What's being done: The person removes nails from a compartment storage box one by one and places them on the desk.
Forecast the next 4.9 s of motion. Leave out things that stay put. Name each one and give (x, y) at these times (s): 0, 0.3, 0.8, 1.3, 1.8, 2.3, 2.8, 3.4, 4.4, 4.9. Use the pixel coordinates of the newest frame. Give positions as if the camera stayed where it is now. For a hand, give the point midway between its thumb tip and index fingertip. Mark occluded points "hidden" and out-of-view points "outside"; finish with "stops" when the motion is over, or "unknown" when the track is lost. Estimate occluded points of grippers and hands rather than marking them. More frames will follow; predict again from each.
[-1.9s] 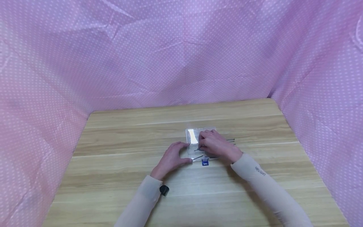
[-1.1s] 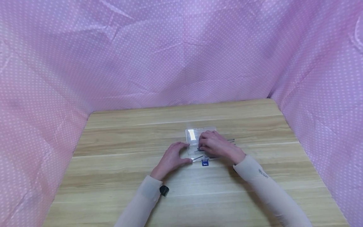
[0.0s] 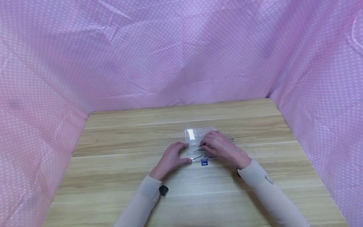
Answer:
metal nail: (202, 146) (206, 146) (212, 145) (217, 145) (221, 146) (225, 146) (229, 148) (230, 151) stops
right hand: (201, 149) (204, 148) (209, 147) (214, 148) (220, 148) (225, 148) (229, 150) (230, 154) stops

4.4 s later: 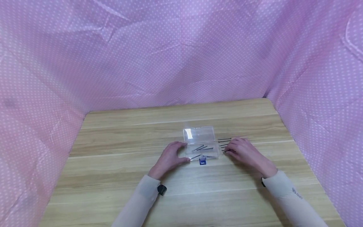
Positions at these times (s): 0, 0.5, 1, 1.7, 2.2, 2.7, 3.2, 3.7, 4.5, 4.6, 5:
right hand: (226, 154) (226, 154) (226, 155) (225, 150) (216, 148) (206, 147) (202, 148) (199, 150) stops

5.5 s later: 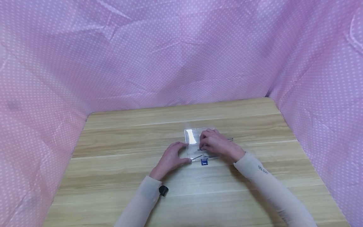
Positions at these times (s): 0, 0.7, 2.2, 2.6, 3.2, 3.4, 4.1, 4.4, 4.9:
metal nail: (201, 149) (202, 147) (213, 145) (217, 145) (223, 146) (226, 147) (232, 151) (234, 151) (235, 152)
right hand: (200, 150) (200, 149) (210, 148) (214, 147) (222, 148) (224, 149) (231, 153) (233, 153) (235, 154)

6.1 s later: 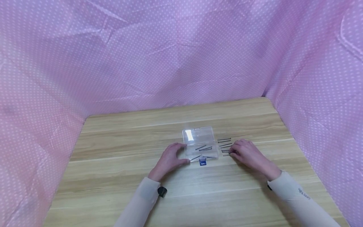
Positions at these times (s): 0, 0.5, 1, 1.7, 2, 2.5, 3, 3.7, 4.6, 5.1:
right hand: (230, 156) (231, 156) (231, 155) (227, 150) (223, 149) (213, 149) (206, 148) (203, 150) stops

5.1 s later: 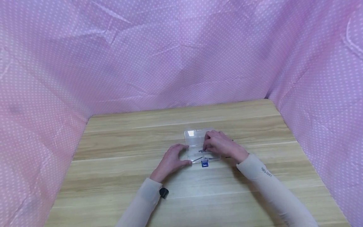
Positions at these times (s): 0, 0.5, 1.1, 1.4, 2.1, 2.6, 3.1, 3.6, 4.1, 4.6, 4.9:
metal nail: (202, 150) (203, 151) (205, 150) (205, 148) (208, 145) (211, 144) (216, 141) (220, 138) (222, 136) stops
right hand: (204, 152) (205, 152) (206, 151) (206, 149) (207, 147) (211, 146) (216, 143) (220, 140) (222, 138) stops

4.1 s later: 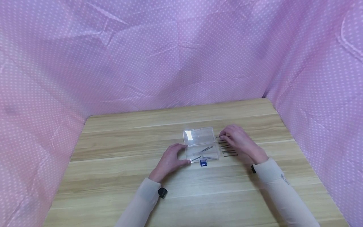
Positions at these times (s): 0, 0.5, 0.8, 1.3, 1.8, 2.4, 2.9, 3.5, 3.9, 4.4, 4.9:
right hand: (221, 138) (221, 136) (221, 136) (221, 137) (221, 137) (221, 138) (220, 137) (218, 137) (215, 141) (210, 146) (207, 149)

